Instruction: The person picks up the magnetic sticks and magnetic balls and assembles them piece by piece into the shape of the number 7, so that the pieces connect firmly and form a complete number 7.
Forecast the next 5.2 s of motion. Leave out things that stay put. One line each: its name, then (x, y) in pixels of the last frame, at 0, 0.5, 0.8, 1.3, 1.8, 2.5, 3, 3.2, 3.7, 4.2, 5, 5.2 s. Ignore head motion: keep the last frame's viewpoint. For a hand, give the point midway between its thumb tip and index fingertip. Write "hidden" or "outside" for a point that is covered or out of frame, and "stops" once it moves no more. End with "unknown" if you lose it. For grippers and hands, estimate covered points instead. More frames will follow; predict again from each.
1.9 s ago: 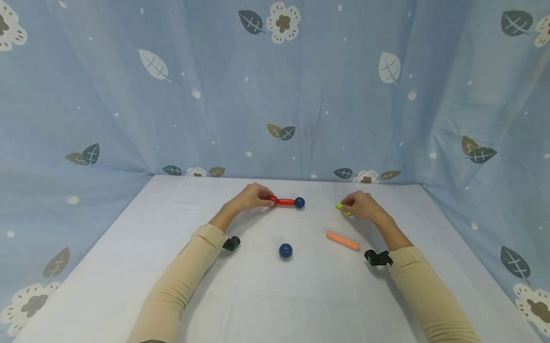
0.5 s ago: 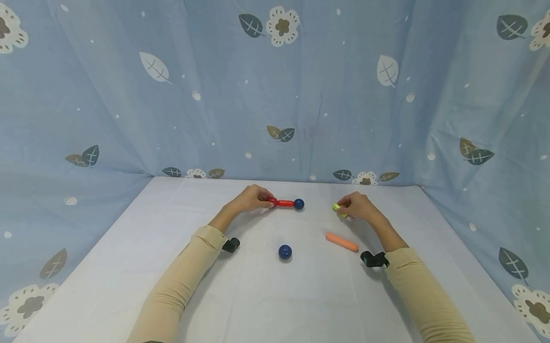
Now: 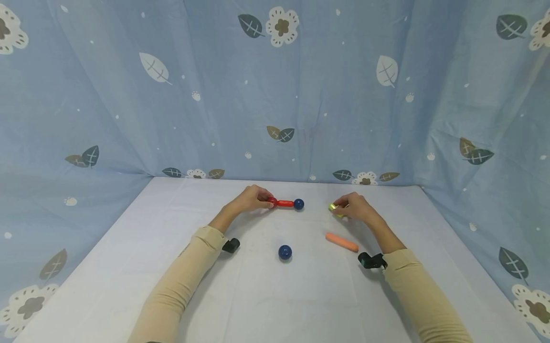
short yellow-green magnetic stick: (337, 212) (333, 212) (330, 212) (327, 212) (324, 212) (320, 212) (318, 213) (316, 213) (313, 215) (311, 215) stops
right hand: (333, 210) (330, 210) (328, 210) (324, 211) (322, 210) (319, 210) (315, 211) (314, 212) (311, 212) (309, 213) stops

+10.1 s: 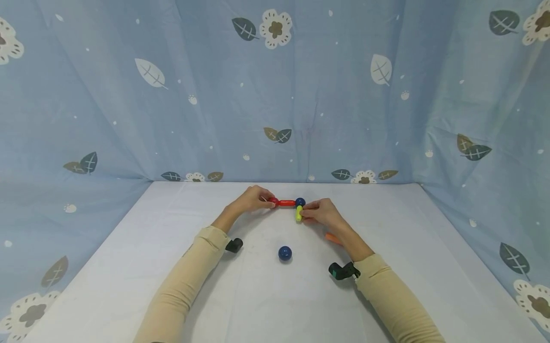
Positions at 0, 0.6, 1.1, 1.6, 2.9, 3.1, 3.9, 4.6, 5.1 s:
right hand: (300, 212) (300, 212) (301, 212) (301, 212) (301, 209) (301, 209) (311, 210) (333, 229) (334, 236)

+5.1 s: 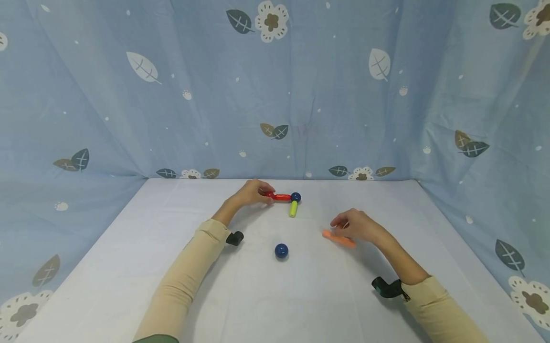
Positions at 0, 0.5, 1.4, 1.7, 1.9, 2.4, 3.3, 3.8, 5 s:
long orange magnetic stick: (339, 239) (339, 238) (338, 237) (333, 236) (327, 235) (316, 234) (305, 234) (303, 234) (301, 233)
left hand: (272, 198) (275, 198) (277, 199) (277, 199) (277, 199) (277, 199) (279, 197) (285, 194) (296, 208)
right hand: (331, 233) (332, 238) (330, 238) (325, 235) (320, 234) (310, 231) (301, 230) stops

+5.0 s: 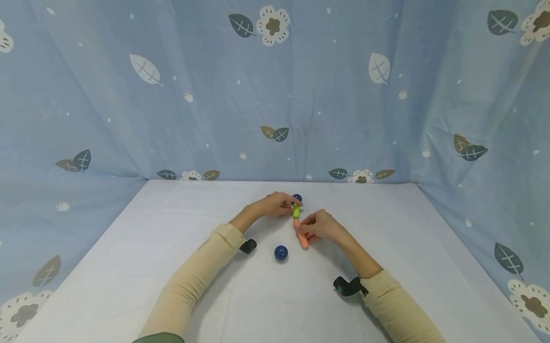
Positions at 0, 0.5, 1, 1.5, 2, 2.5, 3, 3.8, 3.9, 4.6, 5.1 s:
left hand: (296, 210) (295, 207) (295, 209) (295, 210) (295, 210) (296, 210) (296, 210) (299, 205) (297, 203) (275, 202) (270, 223)

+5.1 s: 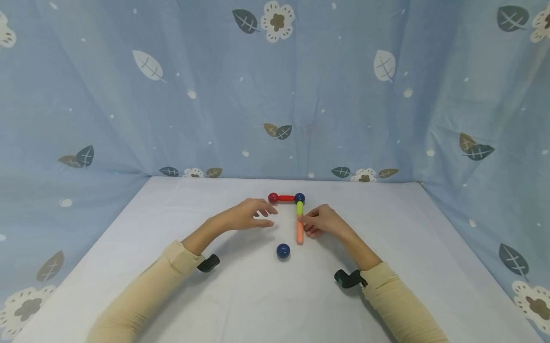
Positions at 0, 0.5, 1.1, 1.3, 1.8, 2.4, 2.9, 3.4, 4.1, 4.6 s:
dark blue magnetic ball: (283, 251) (283, 251) (283, 251) (283, 251) (287, 250) (288, 250) (288, 249) (291, 249) (299, 247) (298, 246)
left hand: (273, 221) (274, 244) (279, 251) (280, 253) (283, 254) (283, 255) (284, 255) (288, 255) (294, 254) (296, 255)

